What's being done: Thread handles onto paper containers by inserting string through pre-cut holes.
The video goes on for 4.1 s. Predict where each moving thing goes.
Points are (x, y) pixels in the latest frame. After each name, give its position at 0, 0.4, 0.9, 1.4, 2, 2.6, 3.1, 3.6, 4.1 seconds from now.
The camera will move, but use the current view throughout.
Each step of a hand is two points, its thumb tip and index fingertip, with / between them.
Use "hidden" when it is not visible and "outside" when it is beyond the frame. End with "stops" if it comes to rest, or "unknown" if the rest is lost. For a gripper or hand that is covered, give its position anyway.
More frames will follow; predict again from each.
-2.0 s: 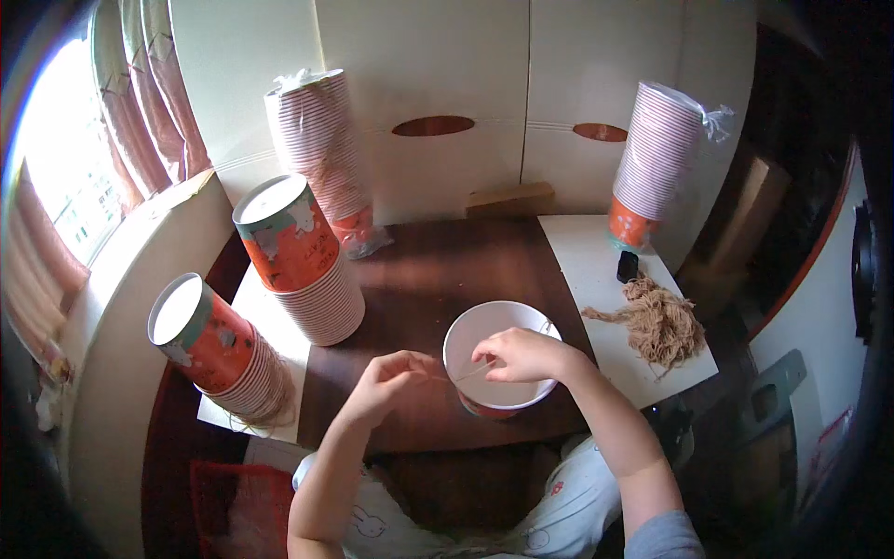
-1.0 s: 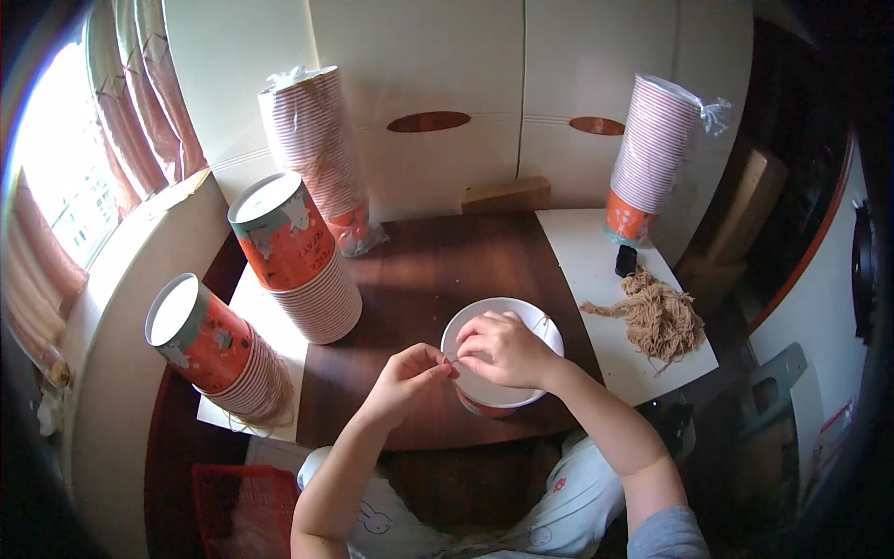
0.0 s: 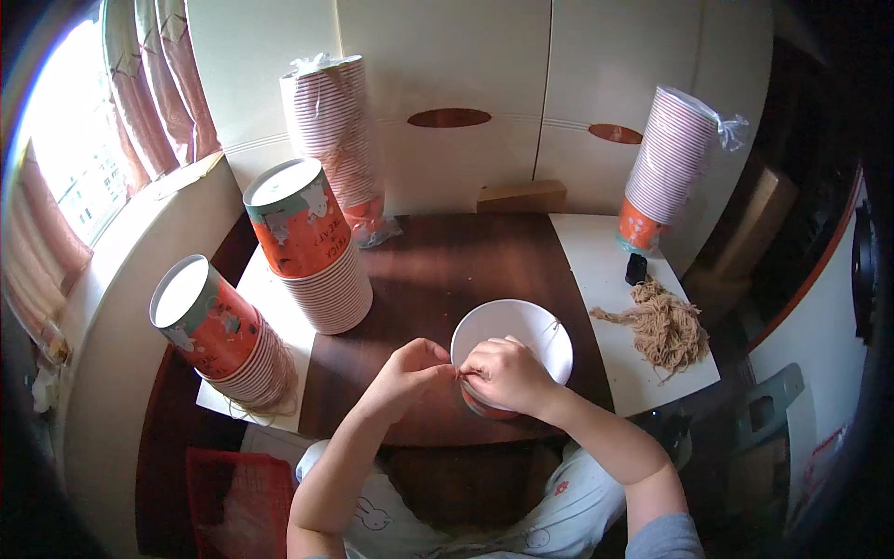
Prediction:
left hand: (452, 367)/(445, 361) (453, 389)/(451, 381) (450, 381)/(453, 369) (456, 379)/(455, 368) (459, 374)/(456, 370) (462, 376)/(456, 365) (457, 373)/(448, 358) (457, 373)/(446, 362) (462, 385)/(463, 371)

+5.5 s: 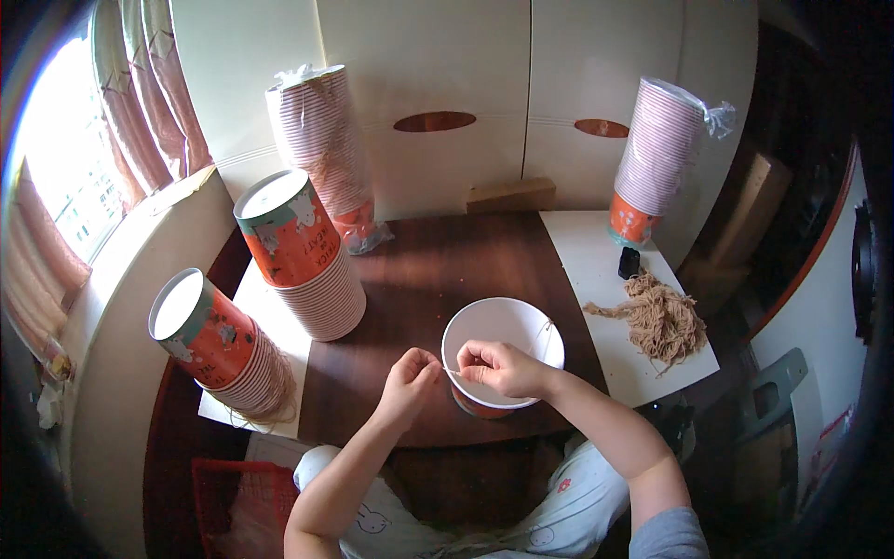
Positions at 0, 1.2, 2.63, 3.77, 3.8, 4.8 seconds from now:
orange paper bucket: (501, 358) (498, 365) (201, 308) (196, 314) stops
orange paper bucket: (286, 229) (286, 229) (286, 229) (289, 228) (295, 226) (450, 251)
piece of twine: (453, 372) (455, 359) (227, 410) hidden hidden hidden
left hand: (439, 363)/(438, 365) (437, 385)/(440, 373) (183, 357)/(180, 354) (269, 195)/(263, 197) (269, 193)/(263, 195) (347, 240)/(364, 240)
right hand: (461, 376)/(466, 375) (468, 343)/(466, 327) (272, 437)/(260, 427) (375, 522)/(359, 496) (373, 520)/(357, 492) (417, 526)/(392, 508)

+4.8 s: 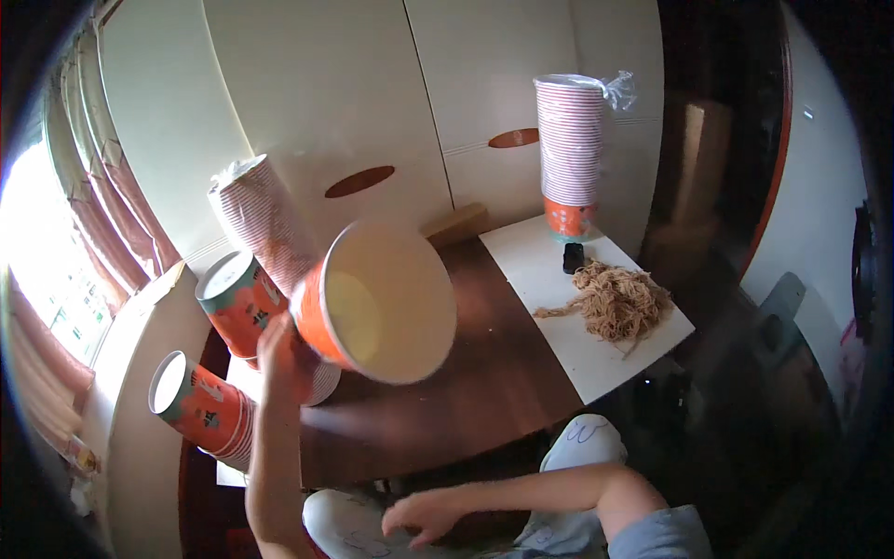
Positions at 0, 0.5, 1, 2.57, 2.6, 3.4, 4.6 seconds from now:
orange paper bucket: (374, 302) (422, 362) (437, 370) (440, 393) (440, 394) (443, 390) (419, 411)
bundle of twine: (617, 299) (617, 299) (617, 299) (580, 158) (576, 161) (524, 312) (524, 312)
left hand: (287, 314)/(301, 310) (384, 382)/(397, 379) (389, 388)/(395, 380) (392, 409)/(385, 382) (391, 410)/(384, 383) (395, 408)/(387, 386) (476, 436)/(465, 391)
right hand: (415, 544)/(391, 532) (486, 338)/(479, 310) (474, 359)/(479, 342) (580, 92)/(582, 88) (572, 90)/(574, 85) (479, 351)/(479, 342) (478, 388)/(474, 388)

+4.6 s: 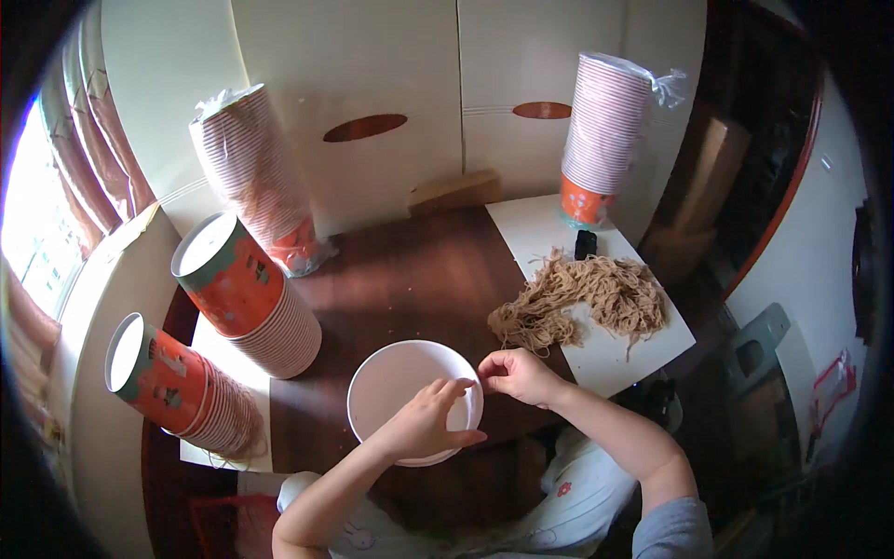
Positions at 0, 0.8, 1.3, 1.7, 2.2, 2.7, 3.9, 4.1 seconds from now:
piece of twine: hidden hidden (543, 235) (408, 347) (406, 367) (394, 360) (409, 361) (408, 362)
left hand: (481, 436)/(471, 383) (353, 385)/(342, 362) (361, 367)/(351, 345) (416, 394)/(415, 374) (411, 393)/(403, 376) (366, 380)/(359, 376) (357, 411)/(358, 402) (359, 411)/(358, 400)
right hand: (481, 379)/(477, 378) (536, 326)/(535, 322) (538, 182)/(535, 184) (409, 301)/(401, 293) (392, 317)/(382, 312) (427, 335)/(422, 329) (378, 399)/(378, 398) (377, 400)/(376, 398)

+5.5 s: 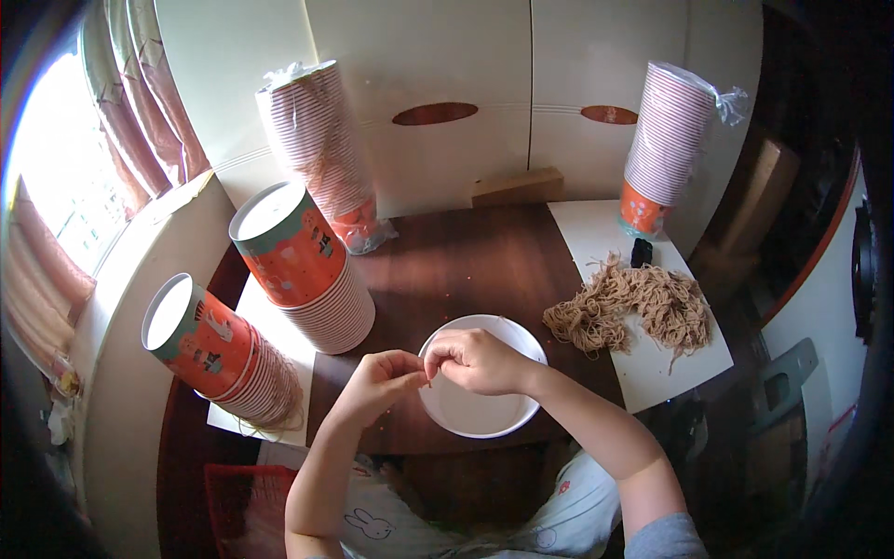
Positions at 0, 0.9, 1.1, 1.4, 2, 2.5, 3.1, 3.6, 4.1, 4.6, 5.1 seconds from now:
piece of twine: (429, 380) (423, 367) (419, 366) (409, 360) (409, 378) stops
left hand: (424, 376)/(427, 370) (420, 367)/(423, 368) (413, 367)/(411, 370) (408, 376)/(401, 373) (398, 369)/(392, 364) (398, 384)/(402, 373) (404, 383)/(405, 370) (410, 377)/(417, 380) stops
right hand: (444, 364)/(436, 371) (433, 373)/(439, 368) (431, 369)/(438, 364) (417, 398)/(422, 394) (418, 377)/(420, 359) (418, 375)/(424, 356) (416, 374)/(423, 355) (420, 374)/(421, 364) (413, 387)/(417, 378) (421, 384)/(417, 369) (426, 374)/(424, 373)

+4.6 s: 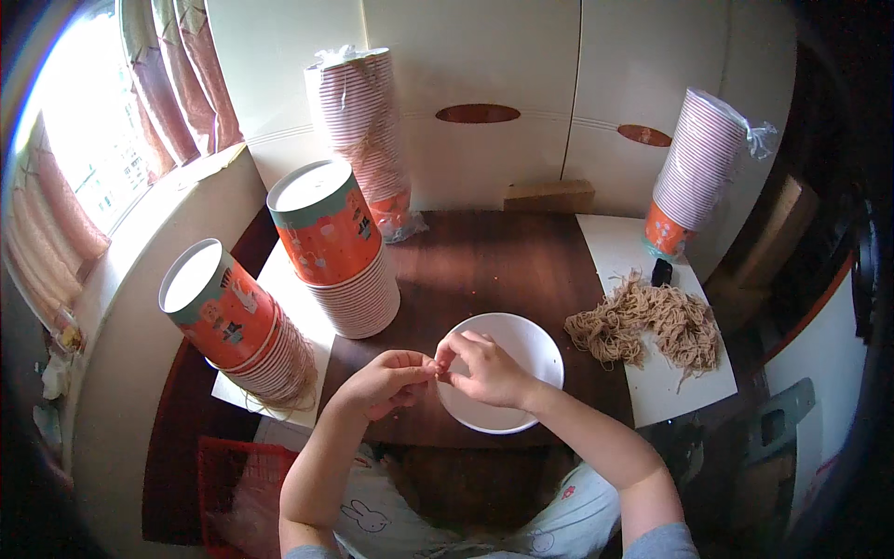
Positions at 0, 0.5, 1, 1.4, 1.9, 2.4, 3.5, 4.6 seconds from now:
piece of twine: (437, 373) (439, 371) (431, 376) (436, 368) (442, 366) (445, 369) (444, 351) (473, 352)
right hand: (446, 375)/(444, 359) (453, 366)/(451, 365) (437, 379)/(436, 367) (442, 366)/(441, 362) (446, 357)/(446, 358) (444, 360)/(444, 361) (450, 334)/(444, 331) (518, 329)/(507, 316)

